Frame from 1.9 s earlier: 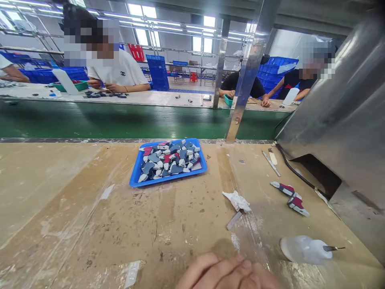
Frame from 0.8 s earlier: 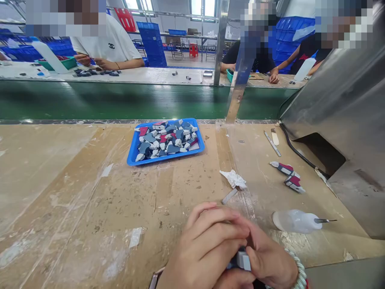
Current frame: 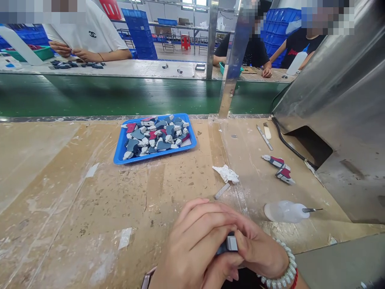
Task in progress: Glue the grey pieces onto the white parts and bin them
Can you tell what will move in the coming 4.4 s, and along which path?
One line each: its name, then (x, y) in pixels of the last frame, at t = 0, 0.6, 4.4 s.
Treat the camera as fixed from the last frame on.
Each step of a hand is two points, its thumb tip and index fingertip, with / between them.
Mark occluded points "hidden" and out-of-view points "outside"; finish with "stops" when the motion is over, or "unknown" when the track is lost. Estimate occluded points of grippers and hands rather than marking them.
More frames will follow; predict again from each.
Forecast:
grey and white plastic part: (229, 244) (226, 232) hidden
left hand: (250, 262)/(247, 237) (231, 236)/(238, 222) outside
right hand: (233, 239)/(200, 220) (232, 224)/(206, 228) outside

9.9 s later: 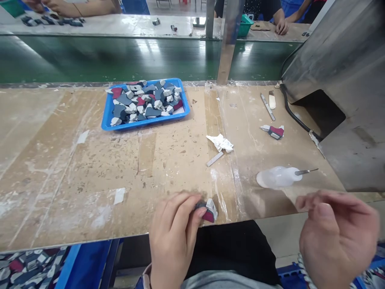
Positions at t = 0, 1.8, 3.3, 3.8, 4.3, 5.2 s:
grey, white and maroon plastic part: (207, 211) (209, 215) (206, 207) (206, 208) (206, 210) (204, 202)
clear glue bottle with needle tip: (278, 177) (267, 232) (273, 208) (273, 205) (273, 203) (259, 217)
left hand: (196, 208)/(200, 202) (208, 219)/(210, 226) (200, 219)/(207, 210) unknown
right hand: (310, 208)/(323, 205) (265, 225)/(261, 229) (276, 232)/(266, 191) unknown

